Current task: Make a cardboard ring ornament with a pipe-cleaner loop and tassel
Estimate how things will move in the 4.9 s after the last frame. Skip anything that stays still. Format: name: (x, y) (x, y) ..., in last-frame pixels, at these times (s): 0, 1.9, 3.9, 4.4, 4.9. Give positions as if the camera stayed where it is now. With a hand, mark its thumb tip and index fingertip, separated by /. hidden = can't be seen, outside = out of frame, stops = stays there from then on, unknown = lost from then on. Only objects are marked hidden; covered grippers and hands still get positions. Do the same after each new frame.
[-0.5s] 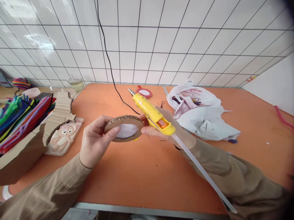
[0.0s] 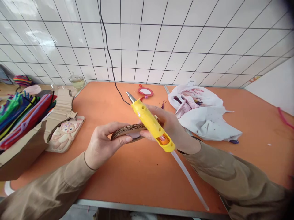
cardboard ring with white center and yellow loop: (129, 132) (127, 131) (132, 132) (133, 134) (134, 136)
yellow hot glue gun: (152, 125) (182, 94) hidden hidden (156, 112)
left hand: (134, 136)/(133, 130) (120, 122)/(122, 125) (134, 140)/(131, 132) (126, 128)/(128, 129) (127, 133)/(130, 133)
right hand: (139, 134)/(133, 111) (159, 106)/(155, 93) unknown

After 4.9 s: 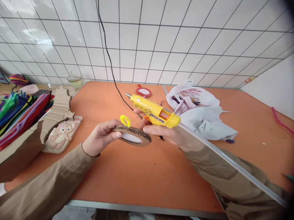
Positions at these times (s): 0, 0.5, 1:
yellow hot glue gun: (154, 112) (157, 116) (155, 122)
left hand: (125, 133)/(128, 133) (122, 135)/(126, 132) (120, 138)/(121, 129)
right hand: (142, 127)/(136, 120) (145, 136)/(137, 125) (141, 142)/(133, 126)

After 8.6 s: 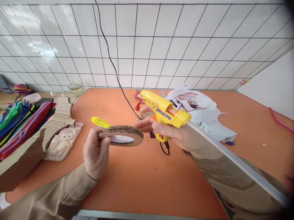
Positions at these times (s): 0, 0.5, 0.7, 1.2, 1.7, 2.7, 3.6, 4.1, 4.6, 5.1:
cardboard ring with white center and yellow loop: (121, 136) (95, 117) (82, 112) (118, 133) (132, 146) (135, 146) (128, 140) (136, 142) (137, 142) (124, 133)
yellow hot glue gun: (163, 111) (138, 124) (136, 129) (126, 147) stops
left hand: (108, 133)/(107, 132) (83, 115)/(81, 116) (72, 113)/(70, 113) (108, 136)/(106, 131) (118, 143)/(123, 140) (124, 147)/(127, 142) (118, 139)/(115, 140) (126, 141)/(129, 140) (127, 142)/(130, 141) (120, 125)/(119, 126)
right hand: (150, 123)/(142, 121) (138, 138)/(133, 114) unknown

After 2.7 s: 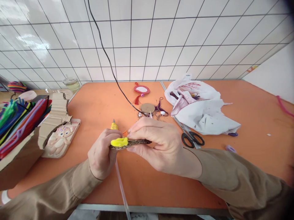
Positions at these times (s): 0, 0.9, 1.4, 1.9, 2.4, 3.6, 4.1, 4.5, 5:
cardboard ring with white center and yellow loop: (131, 142) (124, 136) (132, 138) (133, 137) (121, 128) (122, 131) (125, 123) (123, 122) (125, 124)
left hand: (120, 143)/(123, 138) (114, 135)/(110, 136) (122, 137)/(125, 135) (123, 137)/(127, 136) (116, 120)/(115, 121) (110, 116)/(118, 125) (107, 126)/(119, 119) (105, 117)/(120, 112) (109, 118)/(123, 117)
right hand: (126, 144)/(128, 148) (129, 135)/(138, 140) (124, 144)/(127, 138) (126, 139)/(131, 141) (123, 129)/(140, 132) (127, 134)/(139, 133) (133, 121)/(134, 121) (135, 121)/(132, 111) (136, 119)/(132, 111)

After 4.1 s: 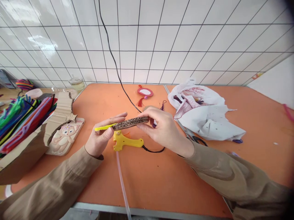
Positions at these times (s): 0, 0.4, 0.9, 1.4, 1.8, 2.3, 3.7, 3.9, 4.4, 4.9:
cardboard ring with white center and yellow loop: (130, 123) (128, 122) (130, 124) (132, 122) (133, 123) (130, 124) (136, 138) (133, 139) (132, 137) (119, 126)
left hand: (113, 125)/(124, 119) (111, 117)/(124, 113) (114, 118)/(128, 118) (122, 132)/(127, 130) (124, 134)/(130, 131) (121, 127)/(127, 121) (132, 142)/(132, 142) (132, 145)/(133, 137) (131, 143)/(135, 139) (101, 124)/(110, 121)
right hand: (137, 122)/(139, 122) (140, 122)/(138, 112) (141, 120)/(138, 112) (139, 117)/(144, 120) (142, 116)/(156, 121) (137, 120)/(145, 121) (132, 138)/(133, 141) (134, 136)/(133, 138) (133, 137)/(130, 137) (140, 121)/(135, 119)

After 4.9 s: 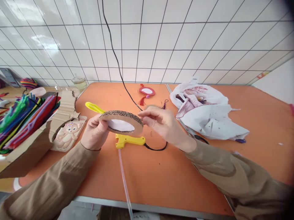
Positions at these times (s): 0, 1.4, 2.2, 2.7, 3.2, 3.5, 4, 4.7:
cardboard ring with white center and yellow loop: (121, 123) (101, 115) (120, 133) (122, 135) (124, 136) (124, 136) (125, 138) (125, 139)
yellow hot glue gun: (126, 140) (147, 95) (181, 128) (182, 135) (183, 143) (183, 147) (182, 151) (184, 145)
left hand: (105, 121)/(112, 118) (95, 101)/(103, 109) (124, 118)/(130, 127) (126, 119)/(130, 126) (127, 121)/(131, 128) (128, 122)/(130, 127) (128, 125)/(132, 129) (129, 126)/(133, 131)
right hand: (142, 119)/(137, 117) (153, 103)/(149, 103) (176, 143)/(163, 136) unknown

